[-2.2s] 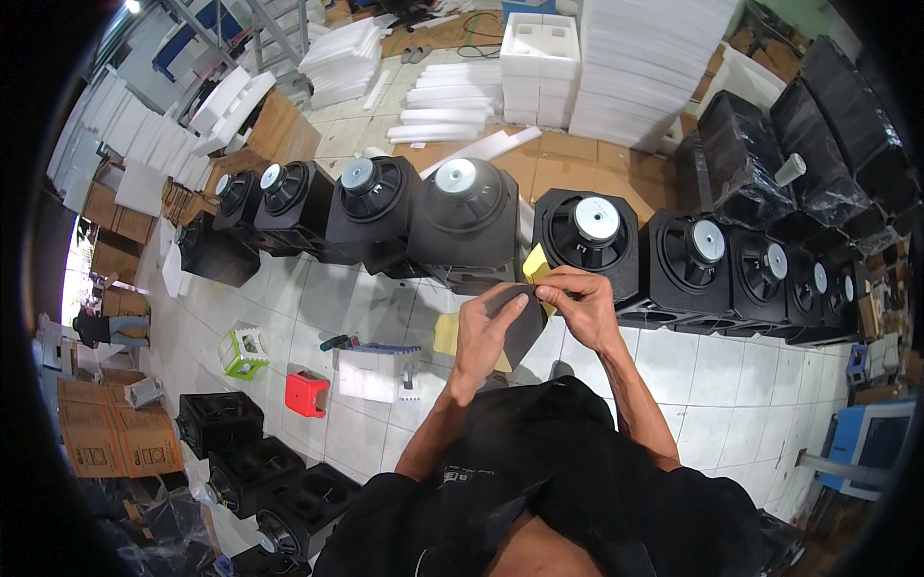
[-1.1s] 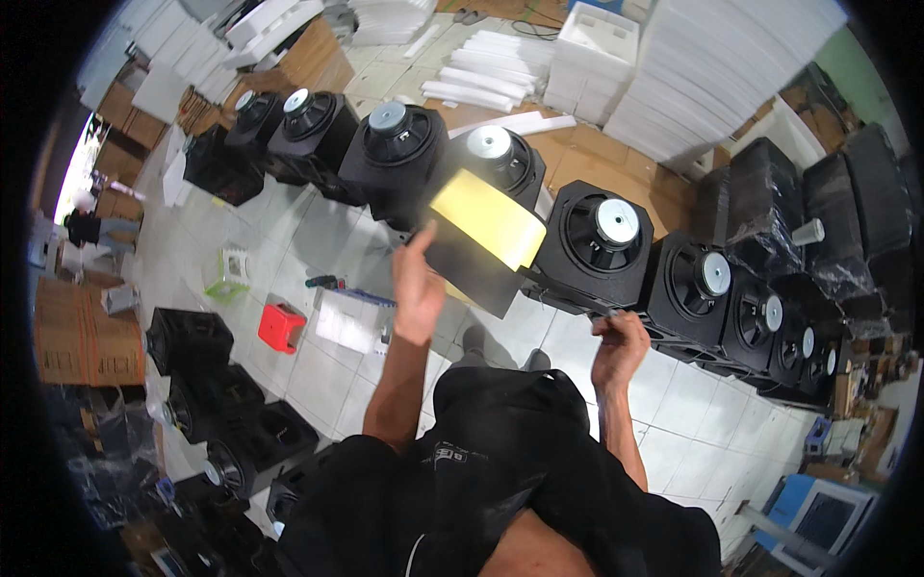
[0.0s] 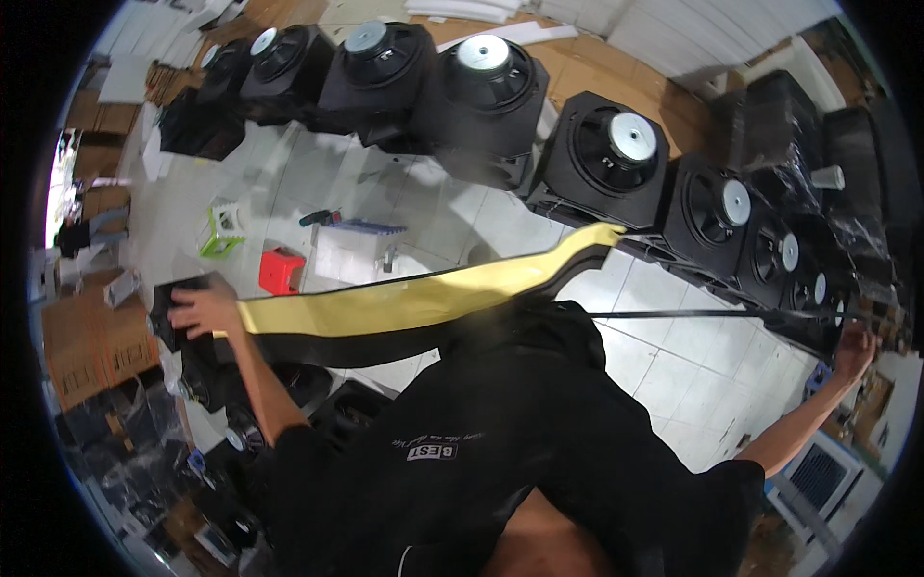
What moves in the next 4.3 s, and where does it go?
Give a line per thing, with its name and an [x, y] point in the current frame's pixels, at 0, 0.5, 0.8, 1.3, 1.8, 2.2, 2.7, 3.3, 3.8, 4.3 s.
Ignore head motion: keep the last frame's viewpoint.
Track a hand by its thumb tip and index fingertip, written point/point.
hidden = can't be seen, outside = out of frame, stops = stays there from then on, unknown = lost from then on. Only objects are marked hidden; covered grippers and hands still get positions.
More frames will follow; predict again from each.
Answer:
black foam sheet with yellow backing: [411, 310] [489, 258] [412, 251] [411, 212] [553, 200] stops
thin black foam strip: [715, 313] [738, 317] [690, 324] [832, 379] [800, 307] [844, 206] [849, 164] [695, 82] [673, 71] [708, 52]
left hand: [214, 290]/[189, 308] [477, 277]/[476, 250] [423, 262]/[412, 242] [422, 246]/[406, 233] [491, 190]/[481, 175] [817, 215]/[832, 183] [849, 158]/[854, 142] outside unknown
right hand: [869, 327]/[866, 324] [903, 376]/[900, 377] [901, 386]/[898, 388] unknown

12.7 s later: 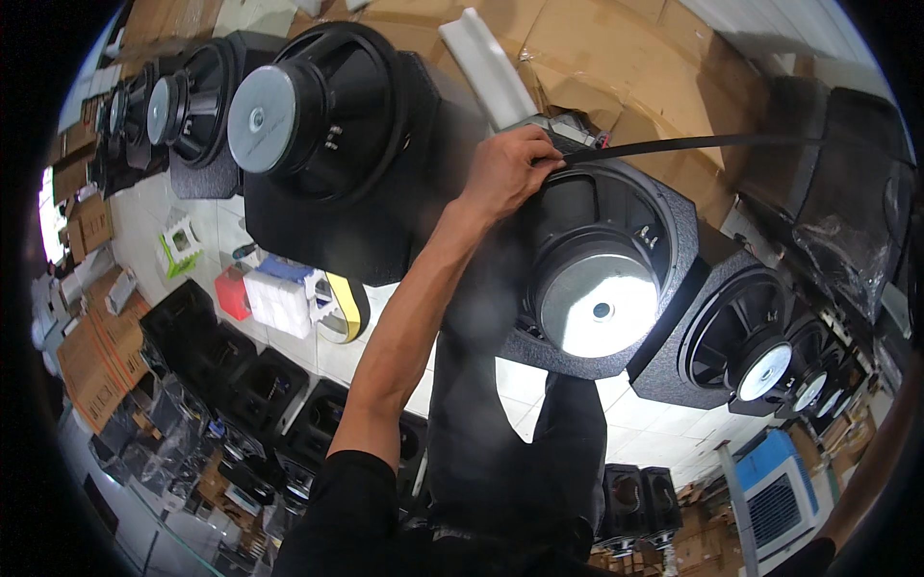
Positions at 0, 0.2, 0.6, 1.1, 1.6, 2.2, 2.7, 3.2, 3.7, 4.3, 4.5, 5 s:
thin black foam strip: [693, 141] [729, 162] [728, 203] [722, 245] [716, 253] [694, 270] [685, 277] [673, 279] [653, 268] [660, 264] [671, 270] [671, 283]
left hand: [559, 165]/[557, 156] [576, 164]/[577, 155] [604, 164]/[602, 159] [636, 183]/[633, 176] [621, 166]/[620, 160] [632, 182]/[632, 174] [635, 190]/[637, 181] [644, 209]/[651, 198] [688, 349]/[672, 328] [680, 368]/[683, 366] [679, 373]/[683, 373] [678, 408]/[678, 408]

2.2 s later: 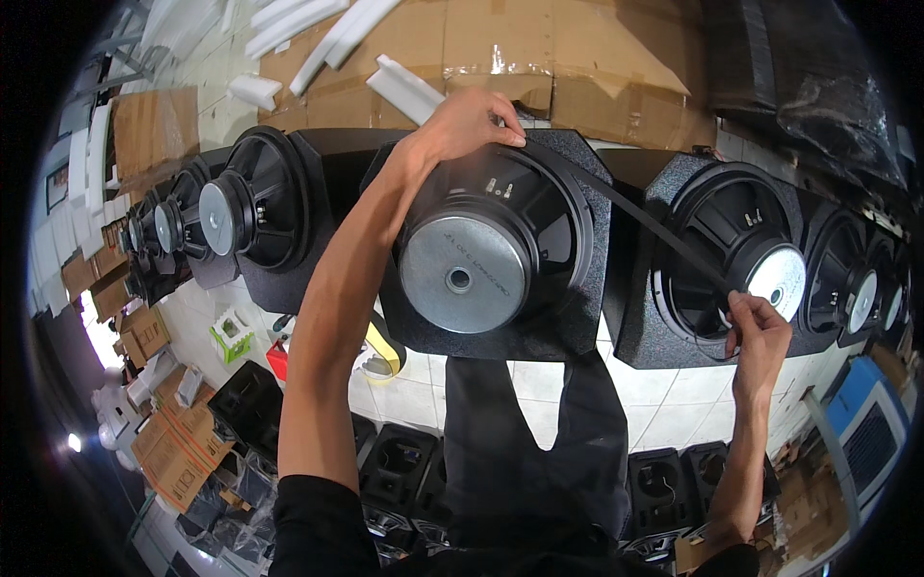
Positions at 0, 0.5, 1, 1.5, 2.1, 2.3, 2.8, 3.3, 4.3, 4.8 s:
thin black foam strip: [621, 202] [615, 214] [610, 223] [593, 221] [597, 214] [591, 213] [606, 228] [608, 258] [584, 319] [544, 338]
left hand: [516, 144]/[516, 136] [521, 150]/[524, 141] [541, 164]/[548, 150] [644, 296]/[622, 278] [665, 322]/[671, 320] [665, 329]/[675, 328] [676, 371]/[684, 372] [638, 408]/[636, 401] [526, 443]/[528, 442] [478, 404]/[481, 405]
right hand: [736, 295]/[731, 301] [711, 309]/[704, 316] [683, 314]/[677, 322] [666, 328]/[661, 326] [697, 333]/[705, 314] [581, 159]/[585, 143] [576, 168]/[574, 160] [599, 209]/[600, 202] [601, 290]/[604, 289] [576, 316]/[579, 318]

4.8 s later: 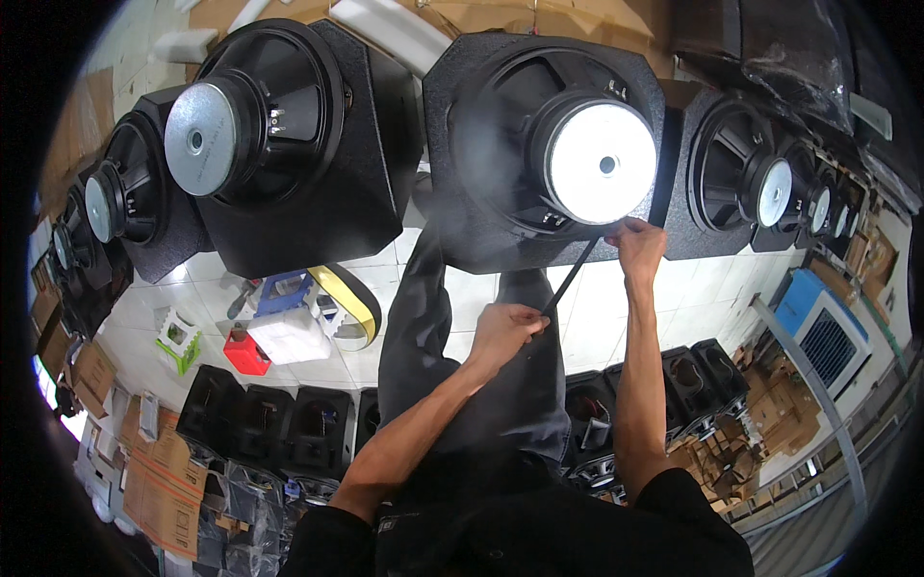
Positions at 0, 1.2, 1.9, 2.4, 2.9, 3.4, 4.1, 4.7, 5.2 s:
black foam sheet with yellow backing: [349, 299] [349, 299] [349, 299] [349, 299] [349, 299] [349, 299] [349, 299] [349, 299] [325, 274]
thin black foam strip: [595, 241] [493, 230] [509, 240] [490, 228] [486, 225] [484, 221] [546, 227] hidden hidden
left hand: [546, 320]/[542, 322] [479, 225]/[469, 223] [489, 256]/[476, 255] [475, 221]/[463, 217] [481, 219]/[467, 212] [478, 216]/[449, 190] [473, 199]/[451, 184] [458, 322]/[448, 318] [345, 253]/[335, 252]
right hand: [618, 218]/[615, 221] [523, 237]/[517, 239] [527, 245]/[525, 243] [514, 238]/[515, 240] [502, 233]/[506, 236] [495, 225]/[505, 242] [575, 236]/[577, 247] [572, 325]/[583, 326] [535, 371]/[550, 369]

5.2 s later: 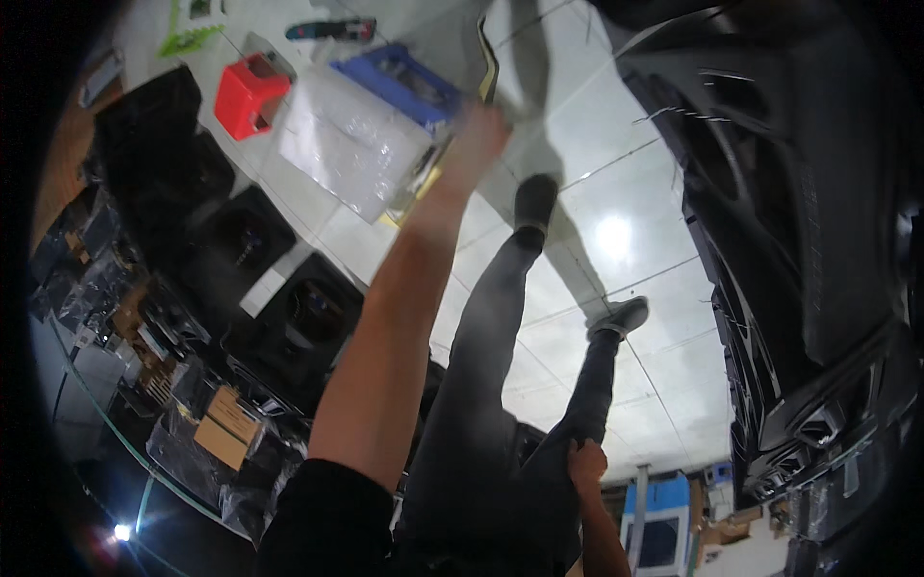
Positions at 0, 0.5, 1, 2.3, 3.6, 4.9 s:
black foam sheet with yellow backing: [469, 123] [492, 180] [619, 541] outside outside outside
left hand: [514, 131]/[496, 113] [536, 220]/[529, 195] [571, 542]/[597, 539] outside outside outside
right hand: [572, 437]/[581, 444] [571, 409]/[561, 408] [635, 522]/[659, 498] outside outside outside

